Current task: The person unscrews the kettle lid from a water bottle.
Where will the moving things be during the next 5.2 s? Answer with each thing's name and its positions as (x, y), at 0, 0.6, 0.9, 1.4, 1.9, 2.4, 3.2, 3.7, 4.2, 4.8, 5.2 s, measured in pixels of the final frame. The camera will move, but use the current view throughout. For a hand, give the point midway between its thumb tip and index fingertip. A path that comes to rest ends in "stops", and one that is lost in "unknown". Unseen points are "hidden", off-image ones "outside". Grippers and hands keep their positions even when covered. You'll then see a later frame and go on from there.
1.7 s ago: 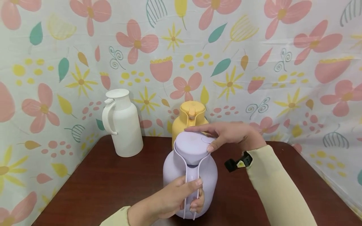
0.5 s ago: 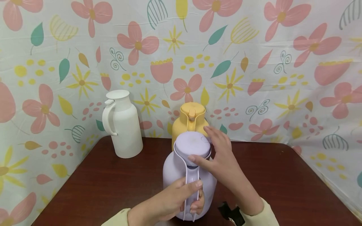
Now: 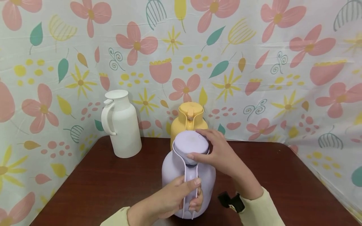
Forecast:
right hand: (198, 143) (198, 142) (197, 142) (197, 124) (202, 142) (199, 142) (200, 142) (199, 139) (201, 131) (199, 140) (198, 140)

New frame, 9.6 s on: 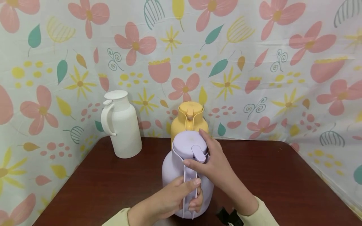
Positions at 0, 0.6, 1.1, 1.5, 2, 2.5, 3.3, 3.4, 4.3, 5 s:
right hand: (198, 144) (197, 141) (197, 140) (205, 136) (208, 135) (197, 143) (199, 143) (199, 142) (207, 143) (200, 142)

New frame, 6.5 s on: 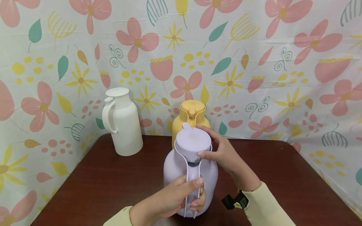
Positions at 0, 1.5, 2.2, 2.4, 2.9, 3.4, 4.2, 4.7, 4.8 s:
purple jug lid with white underside: (193, 143) (208, 124) (223, 131) (227, 134) (237, 140) (242, 152) (245, 167) (243, 173) (244, 173)
right hand: (202, 138) (218, 119) (232, 127) (237, 129) (245, 136) (252, 147) (254, 160) (252, 169) (253, 170)

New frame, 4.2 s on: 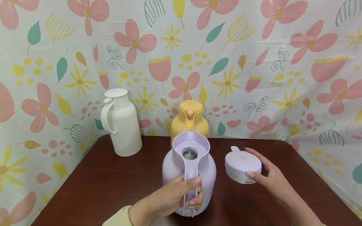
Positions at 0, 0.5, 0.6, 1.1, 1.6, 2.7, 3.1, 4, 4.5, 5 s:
purple jug lid with white underside: (243, 166) (241, 172) (242, 173) (245, 175) (243, 182) (234, 199) (234, 201) stops
left hand: (204, 189) (203, 190) (203, 190) (203, 190) (203, 190) (204, 189) (203, 190) (198, 195) (195, 210) (196, 210)
right hand: (252, 159) (250, 168) (251, 169) (254, 169) (249, 176) (236, 198) (236, 201) (243, 201) stops

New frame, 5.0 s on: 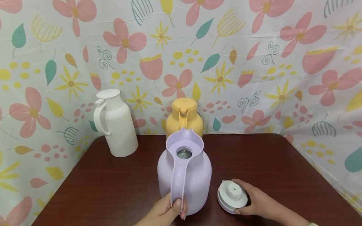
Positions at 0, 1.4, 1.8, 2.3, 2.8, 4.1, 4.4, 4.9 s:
purple thermos jug: (184, 173) (205, 167) (213, 163) (223, 157) (231, 148) (236, 130) stops
purple jug lid with white underside: (232, 196) (246, 191) (253, 188) (261, 182) (266, 174) (267, 149) (265, 146) (263, 141)
left hand: (190, 207) (209, 195) (217, 188) (229, 178) (242, 165) (254, 140) stops
right hand: (239, 194) (254, 190) (260, 186) (268, 181) (275, 173) (275, 149) (274, 146) (269, 145)

